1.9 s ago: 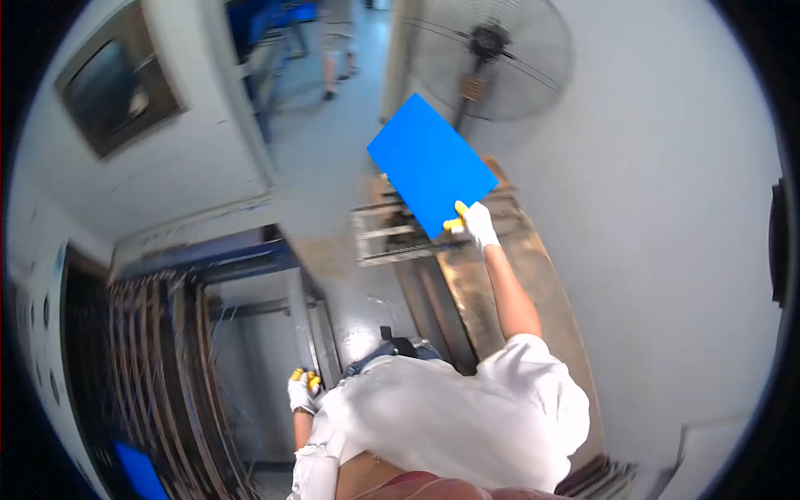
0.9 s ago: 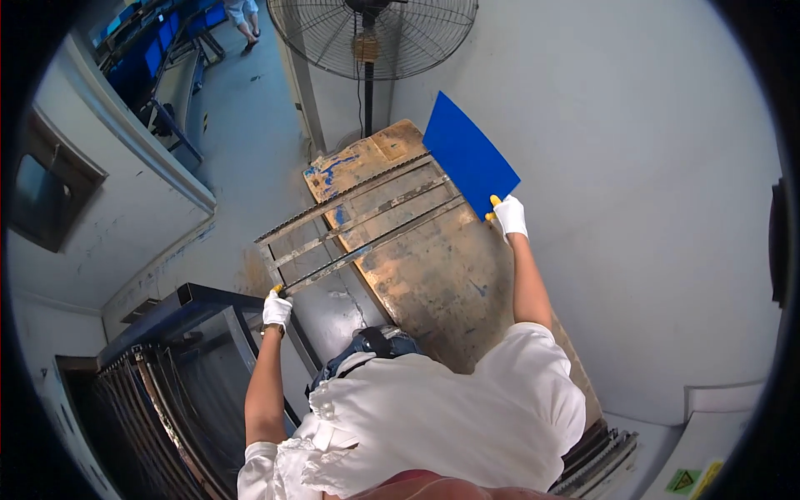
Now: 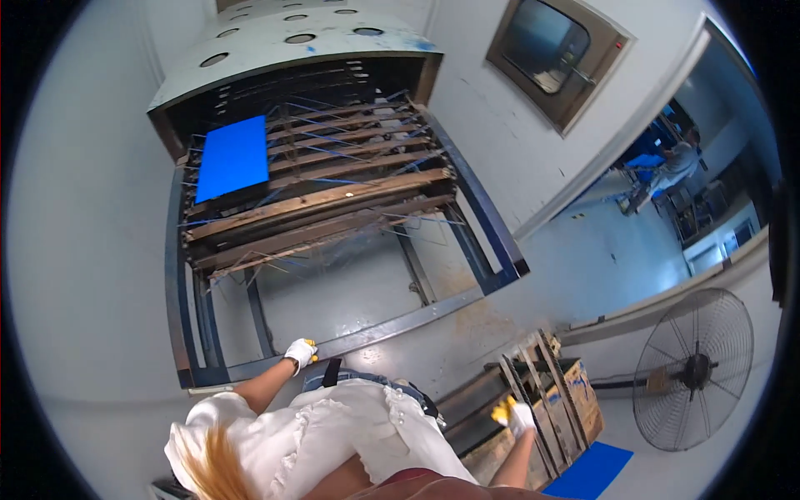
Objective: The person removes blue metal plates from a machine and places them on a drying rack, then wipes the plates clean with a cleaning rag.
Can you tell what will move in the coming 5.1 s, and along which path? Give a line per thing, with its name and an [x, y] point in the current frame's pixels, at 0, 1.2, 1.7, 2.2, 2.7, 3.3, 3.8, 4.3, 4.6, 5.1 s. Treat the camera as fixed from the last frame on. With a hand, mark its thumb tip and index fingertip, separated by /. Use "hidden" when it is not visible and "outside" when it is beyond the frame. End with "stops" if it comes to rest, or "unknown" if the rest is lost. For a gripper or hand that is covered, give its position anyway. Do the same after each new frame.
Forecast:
blue rectangular plate: [232, 159] [487, 254] [597, 441] [581, 479] [572, 492] stops
left hand: [318, 350]/[317, 347] [312, 328]/[309, 313] [362, 334]/[358, 314] [362, 334]/[355, 315] [369, 341]/[363, 325] [367, 343]/[362, 321] [358, 346]/[362, 313] [358, 345]/[363, 313] [361, 342]/[359, 322] [355, 337]/[350, 315]
right hand: [511, 400]/[505, 401] [472, 315]/[471, 311] [570, 465]/[565, 467] outside [486, 475]/[478, 479] [484, 479]/[480, 483] outside [489, 499]/[478, 489] [486, 496]/[478, 494] [488, 480]/[485, 484]

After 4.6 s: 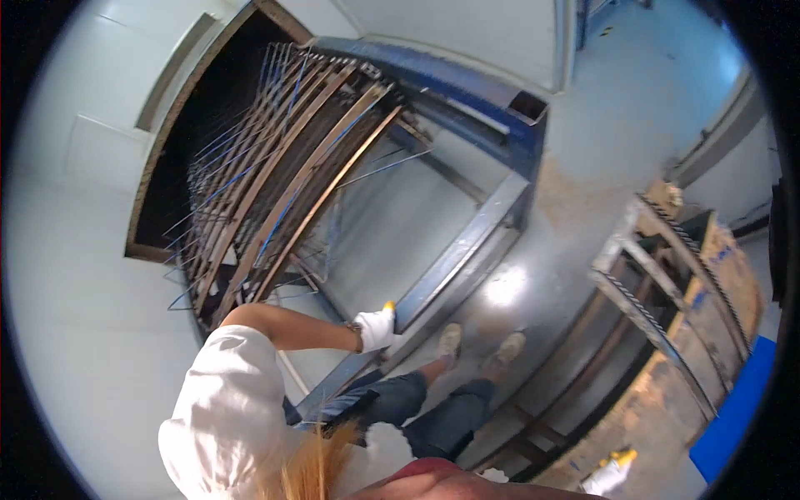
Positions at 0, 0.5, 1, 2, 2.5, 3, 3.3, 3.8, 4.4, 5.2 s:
blue rectangular plate: [735, 412] [735, 412] [735, 412] hidden [727, 65] hidden hidden hidden hidden hidden
slotted metal rack: [678, 304] [678, 304] [678, 304] [679, 236] [635, 74] [643, 31] [655, 9] [658, 10] [660, 7] [663, 30]
left hand: [399, 335]/[387, 312] [400, 326]/[387, 304] [549, 260]/[541, 228] [655, 137]/[633, 129] [568, 10]/[549, 12] outside outside outside outside [633, 12]/[626, 14]
right hand: [631, 454]/[624, 452] [628, 440]/[627, 442] [676, 339]/[645, 331] [695, 282]/[686, 277] [671, 89]/[661, 100] [668, 34]/[665, 43] [676, 14]/[674, 21] [673, 13]/[670, 18] [675, 10]/[670, 14] [677, 39]/[676, 45]

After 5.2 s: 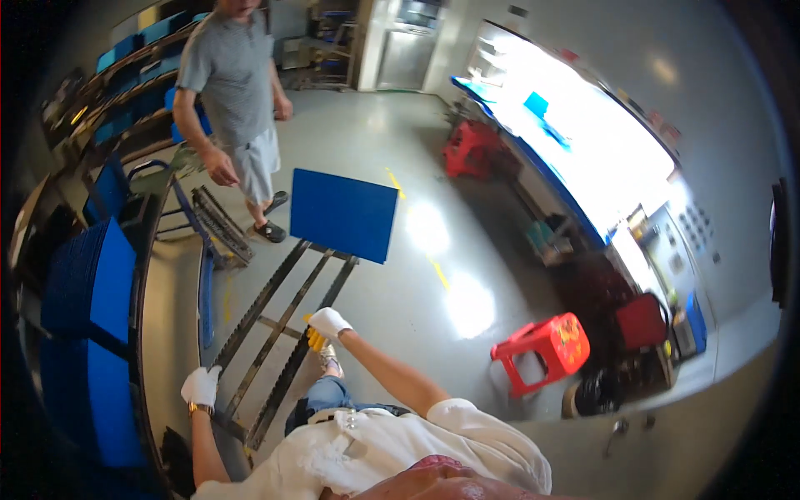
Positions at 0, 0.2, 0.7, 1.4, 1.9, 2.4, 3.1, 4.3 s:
blue rectangular plate: [344, 215] [343, 213] [300, 208] [287, 208] [316, 223] [356, 270] hidden hidden
slotted metal rack: [279, 329] [282, 331] [286, 337] [281, 343] [282, 337] [306, 349] [306, 349] hidden
left hand: [216, 368]/[211, 383] [221, 375]/[215, 386] [252, 398]/[248, 414] [259, 405]/[259, 420] [246, 390]/[243, 394] [267, 427]/[269, 418] [359, 394]/[357, 392] [455, 417]/[450, 416]
right hand: [309, 318]/[312, 333] [309, 316]/[313, 336] [307, 313]/[313, 327] [302, 309]/[309, 316] [343, 332]/[337, 333] outside [495, 460]/[492, 459] [561, 383]/[559, 386]

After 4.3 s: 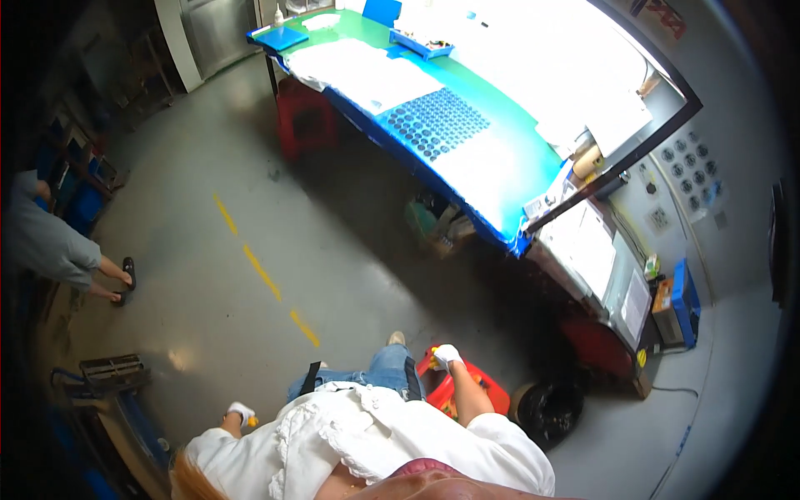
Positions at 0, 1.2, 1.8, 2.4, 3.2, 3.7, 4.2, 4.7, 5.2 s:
clear sleeve with white document: [385, 85] [387, 88] [353, 59] [389, 75] [385, 77] [360, 30] [359, 70] stops
clear sleeve with picture-printed sheet: [331, 65] [331, 65] [331, 65] [331, 65] [341, 26] stops
left hand: [258, 414]/[255, 412] [251, 205]/[255, 214] [251, 180]/[247, 187] [284, 87]/[277, 83] [322, 44]/[324, 45] [321, 76]/[323, 76] [304, 81]/[305, 85] [309, 85]/[310, 90] [309, 88]/[310, 93]
right hand: [431, 352]/[429, 357] [392, 111]/[396, 119] [322, 58]/[326, 53] [409, 81]/[418, 82] [388, 79]/[395, 78] [365, 23]/[370, 19] [377, 120]/[368, 132] [398, 139]/[383, 150] [398, 139]/[383, 148]

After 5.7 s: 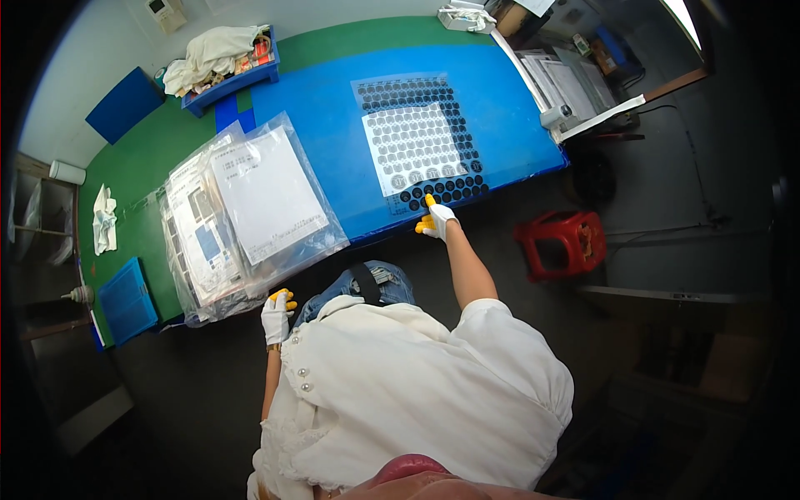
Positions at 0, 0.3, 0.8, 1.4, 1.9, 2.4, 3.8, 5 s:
transparent film with black circles: [424, 149] [423, 150] [431, 133] [431, 125] [434, 122] [443, 128] [442, 132] [434, 132]
right hand: [428, 198]/[425, 218] [428, 199]/[423, 216] [450, 194]/[448, 193] [450, 188]/[448, 184] [448, 191]/[447, 185] [447, 190]/[449, 185] [451, 193]/[451, 185] [394, 227]/[395, 245]

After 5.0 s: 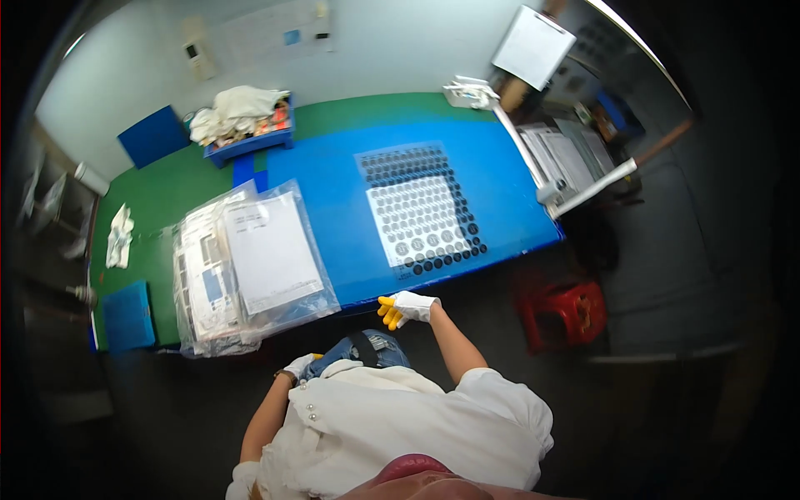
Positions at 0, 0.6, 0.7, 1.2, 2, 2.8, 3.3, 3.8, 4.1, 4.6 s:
red plastic stool with flower print: [562, 316] [562, 316] [562, 316] [562, 316] [562, 316] [562, 316] [562, 316] [565, 313] [562, 329] [533, 400]
left hand: [318, 357]/[327, 359] [333, 418]/[331, 412] [347, 432]/[346, 427] [404, 433]/[400, 434] [489, 369]/[489, 369] [479, 425]/[480, 423] [537, 363]/[528, 362] [535, 342]/[524, 348] [532, 354]/[522, 360] [566, 385]/[564, 379]
right hand: [381, 298]/[382, 315] [293, 337]/[308, 339] [281, 348]/[295, 350] [318, 425]/[332, 419] outside/[396, 498] [427, 486]/[427, 483] [529, 399]/[522, 397] [577, 326]/[566, 326] [573, 351]/[567, 351] [537, 426]/[532, 426]

